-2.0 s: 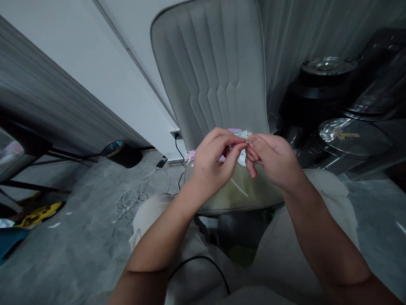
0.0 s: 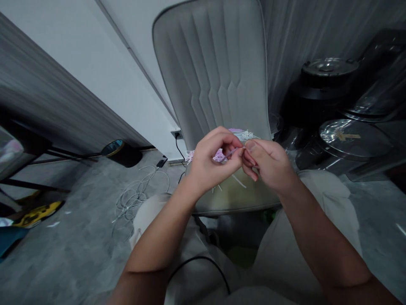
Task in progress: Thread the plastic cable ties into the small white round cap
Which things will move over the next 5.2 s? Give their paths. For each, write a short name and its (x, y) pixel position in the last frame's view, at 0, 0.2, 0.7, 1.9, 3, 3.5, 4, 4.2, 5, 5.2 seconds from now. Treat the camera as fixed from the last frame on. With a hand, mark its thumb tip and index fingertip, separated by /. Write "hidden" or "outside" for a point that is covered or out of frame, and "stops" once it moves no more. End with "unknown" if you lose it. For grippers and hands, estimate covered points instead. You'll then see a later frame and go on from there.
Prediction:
white plastic cable tie: (233, 168) (231, 171) (230, 166) (227, 170) (213, 179) hidden hidden hidden hidden hidden
left hand: (242, 150)/(240, 152) (244, 152)/(242, 153) (243, 151)/(239, 153) (238, 151)/(238, 152) (191, 161)/(191, 156) (176, 158)/(181, 154) (200, 168)/(203, 169) (210, 170)/(211, 177) (233, 182)/(232, 181) (230, 176)/(226, 176)
right hand: (247, 141)/(254, 165) (246, 142)/(256, 166) (249, 138)/(247, 167) (247, 135)/(247, 167) (211, 174)/(214, 180) (210, 149)/(211, 152) unknown

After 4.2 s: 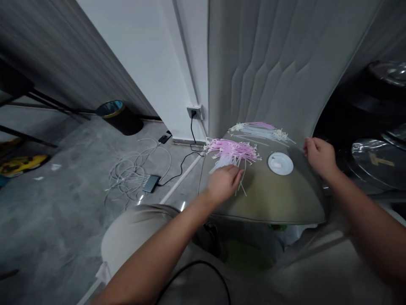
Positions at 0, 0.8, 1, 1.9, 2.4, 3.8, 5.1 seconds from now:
translucent white plastic cable tie: hidden hidden hidden (293, 127) (302, 125) (296, 137) (279, 154)
left hand: (242, 172)/(238, 178) (263, 189)/(259, 187) (260, 182)/(253, 180) (227, 131)/(226, 131) (232, 134)/(230, 136) (273, 155)/(270, 149) (277, 164)/(277, 164)
right hand: (306, 140)/(304, 150) (286, 143)/(285, 141) (284, 144)/(285, 144) (300, 131)/(300, 130) (309, 129)/(307, 121) (295, 141)/(293, 131) (275, 158)/(277, 154)

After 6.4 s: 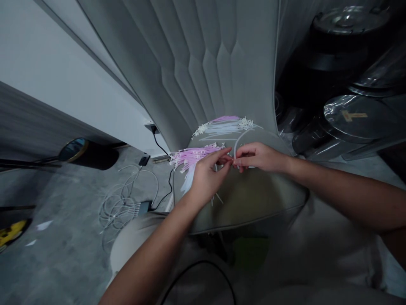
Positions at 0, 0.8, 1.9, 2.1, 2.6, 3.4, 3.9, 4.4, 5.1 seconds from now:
translucent white plastic cable tie: (243, 135) (234, 149) (259, 141) (260, 138) (258, 139) (257, 138) (259, 137) (256, 139) (256, 141)
left hand: (230, 162)/(232, 149) (231, 157)/(231, 156) (236, 161)/(236, 159) (236, 161)/(235, 160) (235, 160)/(235, 161) (236, 161)/(236, 161) (236, 161)/(236, 162) (236, 161)/(237, 161) (237, 162)/(238, 165)
right hand: (233, 163)/(237, 167) (236, 159)/(236, 162) (237, 158)/(239, 158) (238, 156)/(242, 157) (238, 155)/(241, 156) (238, 154)/(241, 156) (238, 155)/(240, 157) (238, 155)/(239, 158) (236, 158)/(240, 161)

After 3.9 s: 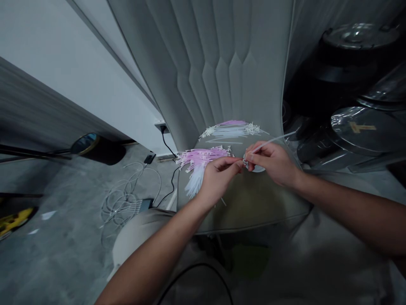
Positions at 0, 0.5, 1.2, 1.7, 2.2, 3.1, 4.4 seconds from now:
translucent white plastic cable tie: (268, 141) (264, 143) (264, 145) (264, 145) (261, 144) (260, 146) (254, 147)

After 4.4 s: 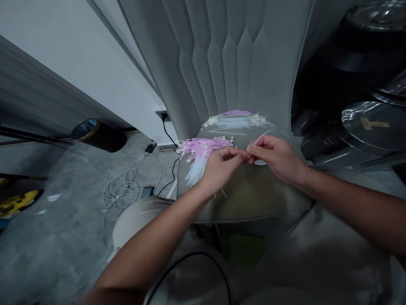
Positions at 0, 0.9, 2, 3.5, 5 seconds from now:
translucent white plastic cable tie: (260, 137) (260, 138) (262, 135) (260, 130) (247, 134)
left hand: (248, 154)/(248, 157) (248, 155)/(249, 158) (250, 150)/(252, 153) (236, 124)/(254, 124) (226, 127)/(242, 127)
right hand: (248, 149)/(252, 153) (248, 150)/(252, 154) (249, 146)/(254, 151) (250, 128)/(251, 139) (239, 130)/(230, 137)

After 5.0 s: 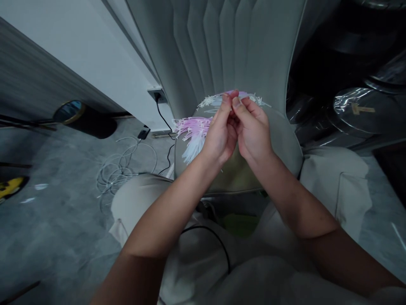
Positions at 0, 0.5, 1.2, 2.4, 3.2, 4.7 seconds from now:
translucent white plastic cable tie: (244, 101) (256, 90) (256, 120) (255, 155) (259, 161) (259, 166)
left hand: (223, 93)/(239, 95) (236, 92)/(245, 99) (224, 73)/(229, 96) (254, 98)/(284, 121) (261, 102)/(286, 130) (258, 108)/(284, 135)
right hand: (236, 94)/(228, 104) (244, 90)/(234, 98) (249, 108)/(245, 125) (247, 143)/(253, 158) (247, 148)/(254, 164) (243, 151)/(252, 165)

